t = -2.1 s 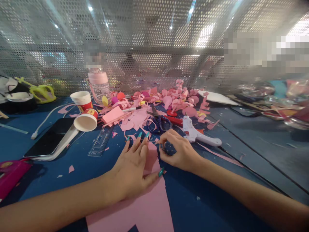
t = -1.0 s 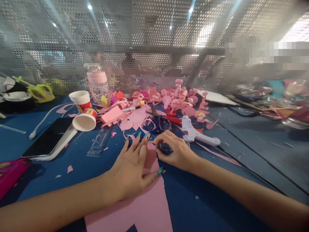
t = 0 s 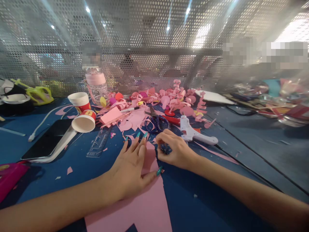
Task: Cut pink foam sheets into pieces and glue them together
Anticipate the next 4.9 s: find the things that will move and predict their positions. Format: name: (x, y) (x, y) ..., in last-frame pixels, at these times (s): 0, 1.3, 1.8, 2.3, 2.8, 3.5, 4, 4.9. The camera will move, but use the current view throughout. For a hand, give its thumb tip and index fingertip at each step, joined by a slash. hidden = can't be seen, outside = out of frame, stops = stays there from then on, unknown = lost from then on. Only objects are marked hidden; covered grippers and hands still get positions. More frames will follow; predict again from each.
large pink foam sheet: (139, 201) (132, 195) (130, 194) (137, 193) (142, 207) (144, 210) (144, 210) (142, 196)
left hand: (162, 172)/(148, 143) (152, 152)/(146, 134) (149, 144)/(147, 142) (149, 139)/(142, 134) (153, 144)/(145, 132) (152, 145)/(142, 132) (154, 147)/(142, 132) (151, 140)/(143, 136)
right hand: (162, 148)/(158, 147) (158, 143)/(160, 140) (157, 138)/(158, 142) (169, 135)/(164, 135) (155, 146)/(148, 140) (153, 148)/(148, 142) (153, 148)/(148, 140) (157, 136)/(160, 139)

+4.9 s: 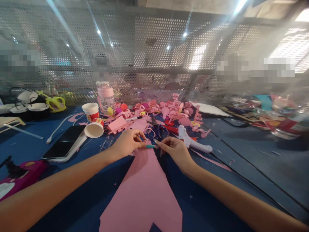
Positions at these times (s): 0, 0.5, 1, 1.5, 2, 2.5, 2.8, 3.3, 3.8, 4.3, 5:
large pink foam sheet: (144, 193) (142, 186) (139, 190) (142, 189) (143, 189) (143, 189) (144, 190) (144, 189) (145, 191) (146, 195) (147, 199)
left hand: (152, 145)/(145, 141) (149, 140)/(141, 142) (147, 143)/(138, 131) (149, 142)/(146, 143) (143, 140)/(141, 146) (143, 142)/(140, 146) (144, 144)/(140, 146) (145, 142)/(139, 147) (142, 146)/(139, 148) (145, 151)/(141, 151) (147, 154)/(143, 152)
right hand: (157, 142)/(159, 145) (150, 152)/(150, 151) (154, 146)/(155, 146) (146, 156)/(159, 161) (144, 156)/(157, 161) (143, 157)/(156, 160) (144, 157)/(156, 160) (144, 156)/(155, 161) (144, 157)/(155, 161) (155, 143)/(155, 150) (151, 139)/(152, 147)

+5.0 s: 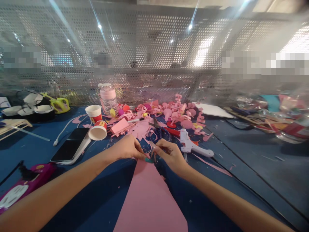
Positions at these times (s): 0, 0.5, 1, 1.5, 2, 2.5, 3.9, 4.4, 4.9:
large pink foam sheet: (149, 203) (147, 200) (151, 200) (154, 198) (157, 196) (153, 181) (143, 150) (142, 145) (142, 147)
blue-handled scissors: (160, 132) (160, 132) (160, 132) (160, 132) (160, 132) (159, 131) (186, 128) (176, 139) (174, 139)
left hand: (148, 160)/(145, 157) (145, 156)/(142, 155) (142, 157)/(139, 154) (142, 156)/(146, 153) (145, 154)/(144, 153) (141, 139)/(137, 129) (128, 120)/(115, 113) (125, 116)/(110, 111) (125, 116)/(110, 111)
right hand: (153, 146)/(154, 153) (145, 146)/(150, 149) (138, 149)/(145, 155) (144, 138)/(151, 150) (158, 127)/(158, 141) (158, 137)/(163, 133) (185, 120)/(177, 132) (172, 149)/(171, 138) (170, 148)/(167, 138)

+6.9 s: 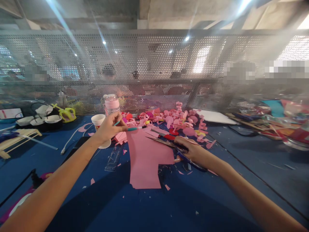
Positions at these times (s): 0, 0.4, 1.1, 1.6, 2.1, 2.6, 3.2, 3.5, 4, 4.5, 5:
large pink foam sheet: (147, 157) (148, 157) (149, 163) (150, 162) (150, 164) (151, 166) (148, 168) (148, 168) (148, 170) (148, 173) (149, 176)
blue-handled scissors: (175, 147) (175, 148) (175, 153) (175, 152) (174, 152) (173, 152) (172, 154) (172, 154) (170, 154) stops
left hand: (131, 127)/(117, 122) (130, 126)/(116, 122) (133, 130)/(119, 124) (133, 128)/(118, 123) (133, 129)/(119, 124) (134, 129)/(120, 124) (134, 132)/(121, 126) (134, 132)/(121, 126) (135, 133)/(122, 127) (136, 137)/(124, 129) (137, 137)/(124, 129)
right hand: (176, 154)/(169, 142) (173, 155)/(169, 146) (169, 157)/(173, 157) (169, 158)/(170, 155) (167, 155)/(172, 156) (164, 157)/(176, 157) (163, 159)/(174, 158) (162, 158)/(174, 158) (162, 159)/(173, 158) (161, 161)/(171, 158) (159, 162)/(169, 160)

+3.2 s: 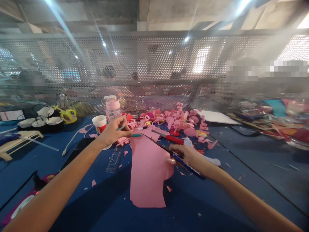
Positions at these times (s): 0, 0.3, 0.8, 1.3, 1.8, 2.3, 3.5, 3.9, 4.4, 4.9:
large pink foam sheet: (149, 169) (150, 170) (150, 172) (149, 175) (150, 177) (147, 180) (152, 173) (154, 178) (151, 185) (150, 202)
blue-handled scissors: (174, 155) (173, 155) (172, 155) (171, 156) (171, 156) (170, 156) (172, 145) (169, 152) (176, 152) (176, 152)
left hand: (135, 133)/(122, 127) (135, 133)/(122, 127) (136, 134)/(123, 128) (137, 138)/(125, 130) (138, 139)/(125, 131) (138, 138)/(126, 130) (137, 138)/(125, 129) (143, 142)/(141, 138) (141, 143)/(140, 144) (148, 154)/(145, 153)
right hand: (165, 160)/(175, 159) (163, 159)/(176, 159) (163, 160)/(174, 159) (162, 162)/(172, 159) (160, 163)/(171, 161) (160, 164)/(172, 160) (172, 149)/(178, 150) (168, 146)/(165, 145) (170, 145)/(172, 143) (157, 154)/(156, 160)

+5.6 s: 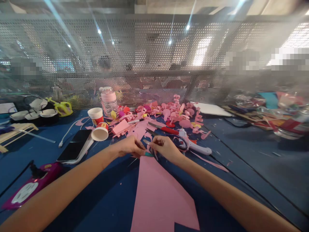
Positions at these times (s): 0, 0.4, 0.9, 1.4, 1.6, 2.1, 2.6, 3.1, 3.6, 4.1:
large pink foam sheet: (158, 198) (163, 201) (164, 199) (164, 198) (165, 199) (165, 199) (161, 200) (158, 199) (156, 200) (152, 198)
left hand: (149, 155)/(146, 153) (150, 159)/(146, 155) (150, 160)/(145, 155) (151, 157)/(148, 156) (150, 159)/(146, 157) (150, 159)/(147, 157) (150, 161)/(146, 158) (148, 161)/(146, 158) (147, 163)/(146, 158) (146, 159)/(146, 156)
right hand: (146, 143)/(152, 147) (149, 145)/(152, 147) (147, 145)/(151, 148) (145, 148)/(152, 155) (144, 149)/(151, 155) (144, 148)/(150, 155) (144, 151)/(149, 155) (144, 149)/(149, 154) (142, 149)/(151, 158) (142, 149)/(150, 155)

